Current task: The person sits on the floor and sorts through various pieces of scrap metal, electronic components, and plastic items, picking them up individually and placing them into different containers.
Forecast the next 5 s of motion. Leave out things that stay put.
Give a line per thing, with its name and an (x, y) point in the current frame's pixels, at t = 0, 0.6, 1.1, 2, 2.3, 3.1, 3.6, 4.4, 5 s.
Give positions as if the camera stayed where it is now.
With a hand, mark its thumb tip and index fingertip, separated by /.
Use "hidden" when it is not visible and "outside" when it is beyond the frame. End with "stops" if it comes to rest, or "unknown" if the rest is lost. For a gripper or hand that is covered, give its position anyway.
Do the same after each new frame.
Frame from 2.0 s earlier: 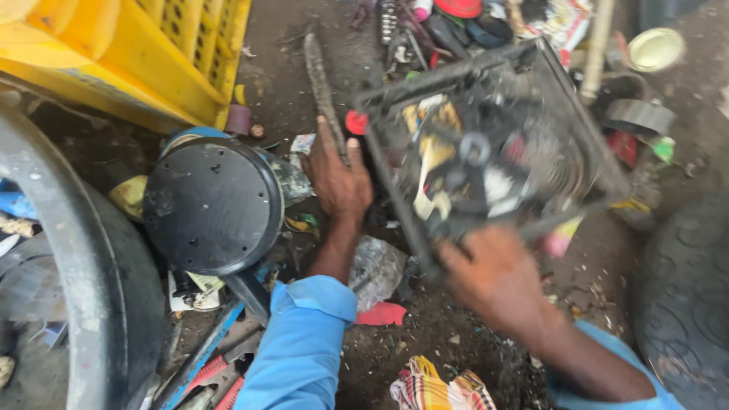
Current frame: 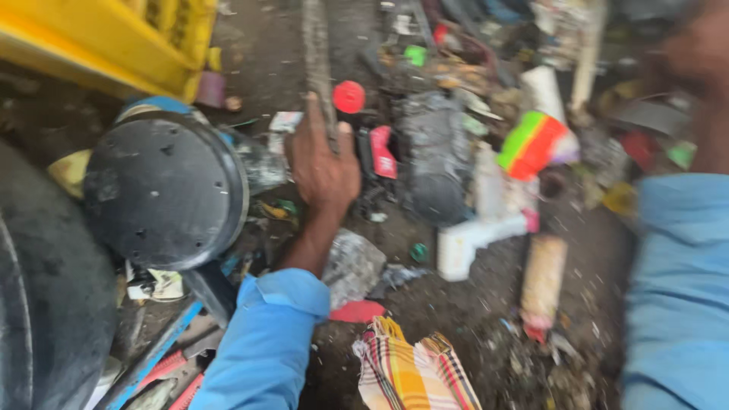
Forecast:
black square cooktop casing with fan grille: hidden (500, 308) (571, 289) (483, 25) (484, 119) (541, 158) (445, 58) (582, 216) (638, 155)
long flat metal blade: (319, 66) (378, 220) hidden hidden hidden hidden hidden hidden hidden
red round plastic collar: (449, 48) (449, 48) (449, 48) (449, 48) (445, 149) (435, 266) stops
large round black lid: hidden hidden hidden (384, 53) (313, 118) stops
white printed packet with red and yellow border: hidden (423, 207) (403, 303) (403, 303) (403, 303) (346, 341) (340, 340) (351, 369) (351, 352)
bright green plastic toy: hidden (492, 333) outside stops
left hand: (347, 127)/(310, 94) (373, 281)/(364, 242) (361, 381)/(358, 345) (367, 372)/(339, 320) (338, 346)/(297, 305) (345, 357)/(320, 314) (353, 347)/(329, 305) (349, 371)/(325, 327) (349, 330)/(326, 297)
right hand: (687, 88)/(697, 71) (578, 372)/(567, 344) (636, 399)/(696, 373) (530, 66)/(537, 41) (561, 158)/(561, 138) (601, 239)/(633, 197) (502, 90)/(497, 75) (615, 286)/(631, 265) outside

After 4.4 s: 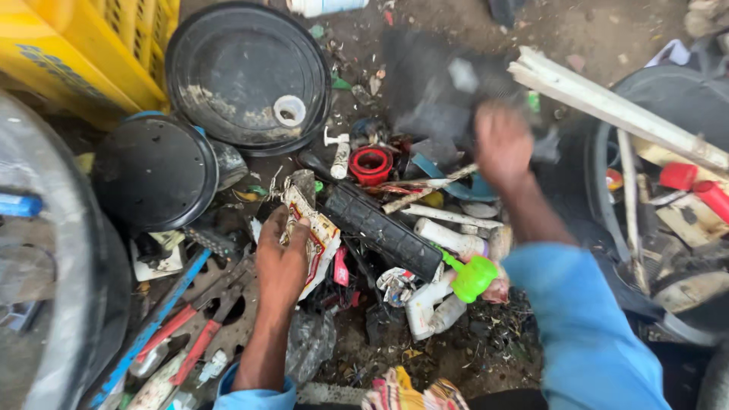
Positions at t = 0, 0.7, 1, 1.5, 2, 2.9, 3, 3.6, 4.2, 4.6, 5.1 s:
black square cooktop casing with fan grille: (444, 85) (483, 49) (497, 36) (505, 26) (481, 107) (472, 138) (474, 166) (537, 298) (456, 287) (461, 310) (431, 307)
white printed packet with red and yellow border: (310, 233) (309, 227) (306, 237) (312, 220) (311, 224) (318, 225) (317, 229) (308, 262) stops
small white can with orange stripe: (541, 46) (541, 46) (477, 79) (438, 68) (428, 109) (402, 152) (392, 174) (412, 223) hidden hidden hidden
left hand: (303, 219)/(282, 206) (301, 204)/(282, 193) (299, 215)/(277, 202) (302, 204)/(282, 190) (316, 203)/(297, 188) (320, 209)/(299, 194) (319, 211)/(298, 198) (355, 306)/(325, 274) (361, 359)/(355, 338) (346, 371)/(337, 342) (330, 379)/(327, 348)
right hand: (486, 131)/(484, 107) (555, 31)/(560, 18) (532, 79)/(536, 64) (533, 73)/(544, 47) (508, 130)/(511, 115) (507, 167)/(499, 149) (500, 187)/(499, 167) (566, 393)/(606, 392) (492, 319)/(494, 308) (541, 342)/(517, 332) (494, 331)/(510, 304)

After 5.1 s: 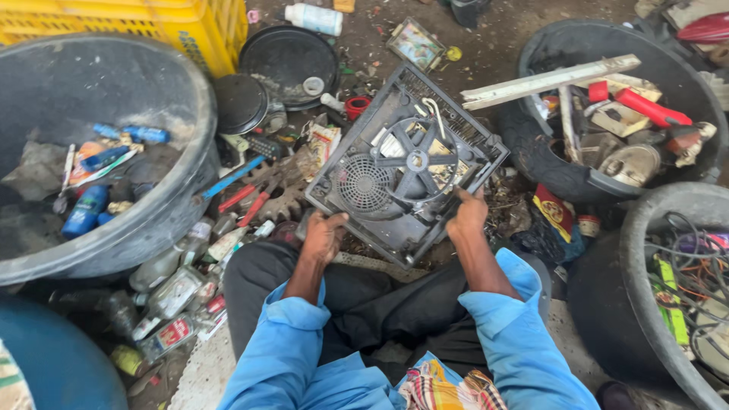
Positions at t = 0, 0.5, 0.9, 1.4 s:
black square cooktop casing with fan grille: (407, 163) (381, 169) (368, 160) (366, 150)
left hand: (343, 214)/(340, 197) (336, 220)/(332, 210) (331, 216)/(326, 207) (325, 213)/(322, 207)
right hand: (460, 187)/(470, 170) (443, 194)/(448, 182) (411, 200)/(414, 195) (413, 201)/(417, 185)

